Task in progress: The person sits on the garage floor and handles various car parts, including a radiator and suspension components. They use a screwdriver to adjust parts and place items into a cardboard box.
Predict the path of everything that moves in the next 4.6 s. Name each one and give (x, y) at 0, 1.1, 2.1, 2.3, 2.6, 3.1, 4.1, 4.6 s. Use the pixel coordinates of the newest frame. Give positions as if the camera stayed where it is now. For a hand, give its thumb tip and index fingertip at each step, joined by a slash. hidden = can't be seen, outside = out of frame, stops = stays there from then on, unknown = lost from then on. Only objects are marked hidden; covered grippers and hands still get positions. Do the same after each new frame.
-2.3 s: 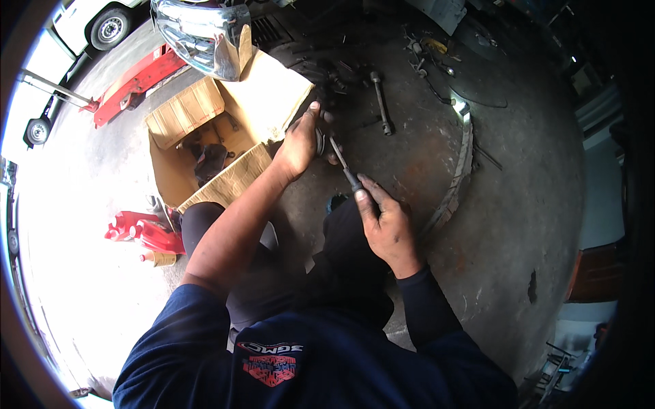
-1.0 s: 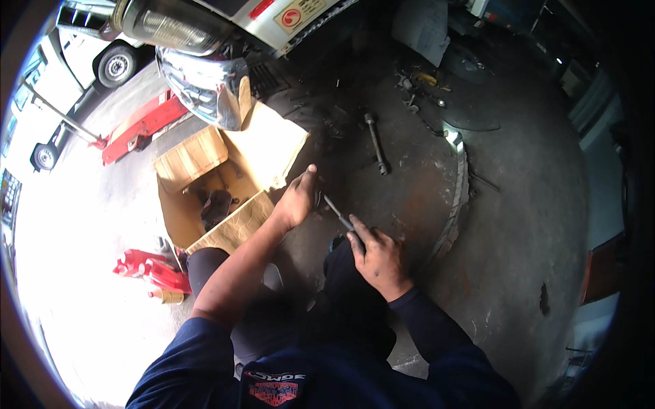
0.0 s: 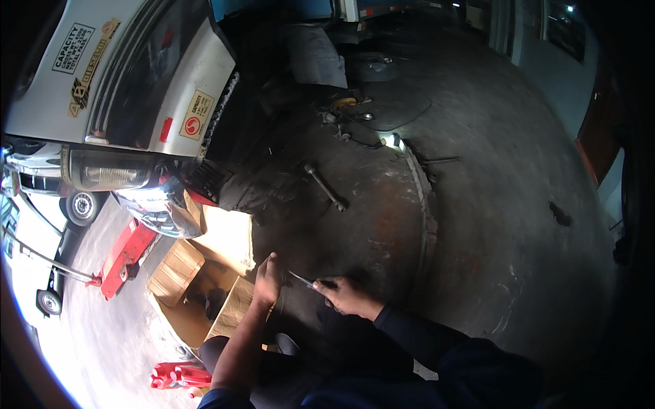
dark-handled screwdriver: (312, 285) (317, 290) (309, 280) (307, 281) (297, 278) (310, 281) (319, 283) (327, 285)
dark cylindrical suspension part: (280, 276) (286, 279) (282, 263) (275, 259) (271, 259) (277, 259) (294, 265) (298, 271)
left hand: (271, 252)/(283, 265) (278, 257)/(286, 270) (269, 246)/(283, 251) (262, 242)/(278, 249) (257, 242)/(274, 243) (264, 250)/(268, 247) (286, 262)/(287, 255) (288, 261)/(292, 272)
right hand: (315, 284)/(312, 284) (320, 288)/(320, 297) (314, 289)/(311, 281) (318, 292)/(308, 284) (309, 290)/(301, 274) (315, 276)/(301, 278) (328, 289)/(323, 278) (327, 285)/(321, 278)

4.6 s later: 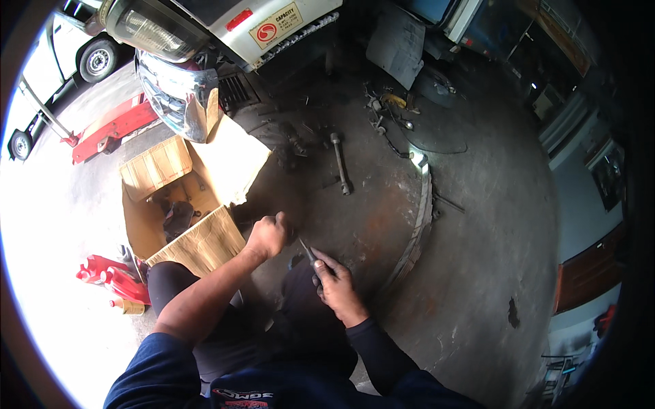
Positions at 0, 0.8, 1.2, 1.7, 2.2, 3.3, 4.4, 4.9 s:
dark-handled screwdriver: (313, 261) (322, 253) (320, 252) (310, 253) (303, 249) (297, 244) (308, 247) (319, 252)
dark cylindrical suspension part: (288, 231) (295, 227) (288, 214) (292, 219) (286, 218) (288, 213) (279, 228) (285, 237)
left hand: (284, 217)/(280, 229) (289, 216)/(289, 213) (286, 189)/(296, 203) (283, 201)/(296, 207) (280, 200)/(284, 216) (279, 211)/(282, 201) (272, 209)/(274, 223) (284, 216)/(281, 237)
right hand: (314, 262)/(310, 251) (327, 261)/(325, 245) (327, 267)/(323, 245) (314, 271)/(313, 247) (306, 258)/(305, 241) (300, 254)/(298, 236) (305, 238)/(299, 235) (317, 247)/(310, 243)

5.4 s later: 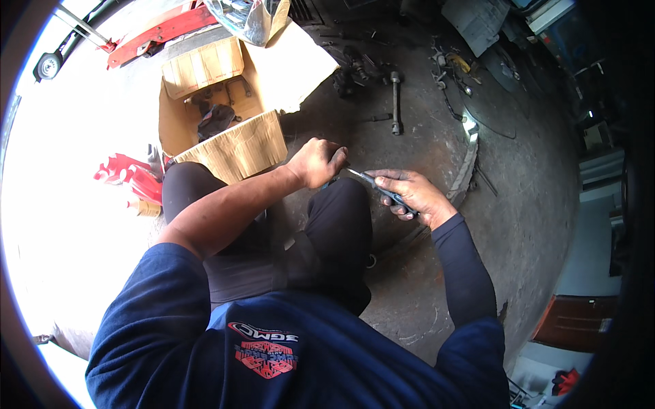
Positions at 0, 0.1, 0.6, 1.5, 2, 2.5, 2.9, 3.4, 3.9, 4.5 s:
dark-handled screwdriver: (378, 187) (380, 188) (388, 201) (381, 197) hidden hidden hidden hidden hidden hidden
dark cylindrical suspension part: (337, 162) (339, 163) (345, 178) (348, 150) (365, 148) (378, 147) (382, 149) (379, 153) (376, 140) (358, 150)
left hand: (344, 151)/(335, 162) (346, 155)/(337, 164) (350, 179)/(347, 180) (348, 114)/(359, 135) (368, 146)/(360, 123) (372, 162)/(367, 145) (373, 158)/(369, 150) (371, 171)/(375, 132) (364, 160)/(363, 126) (353, 119)/(367, 139)
right hand: (379, 180)/(369, 177) (381, 182)/(371, 180) (387, 195)/(376, 193) (379, 186)/(386, 188) (383, 140)/(366, 136) (390, 133)/(386, 140) (390, 135)/(385, 144) (399, 131)/(373, 140) (372, 158)/(388, 135) (369, 155)/(370, 133)

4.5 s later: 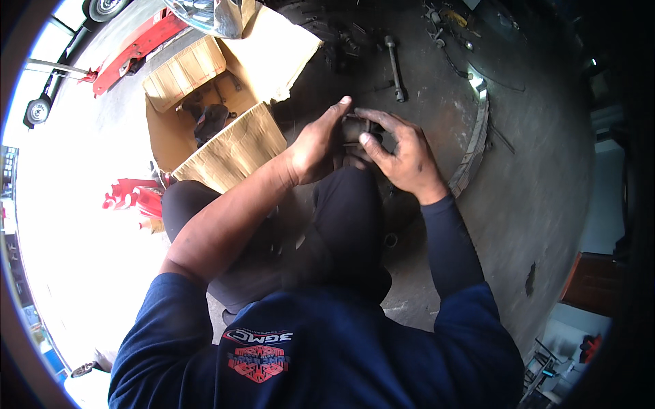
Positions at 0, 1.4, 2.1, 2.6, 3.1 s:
dark-handled screwdriver: hidden (360, 141) (346, 141) (350, 150) (347, 149)
dark cylindrical suspension part: (355, 134) (307, 96) (313, 104) (310, 104) (315, 101)
left hand: (344, 101)/(365, 119) (281, 71)/(304, 82) (297, 80)/(313, 94) (282, 78)/(309, 94) (287, 79)/(314, 91)
right hand: (368, 138)/(366, 112) (371, 157)/(366, 130) (355, 160)/(351, 131) (364, 169)/(358, 143) (354, 168)/(353, 139)

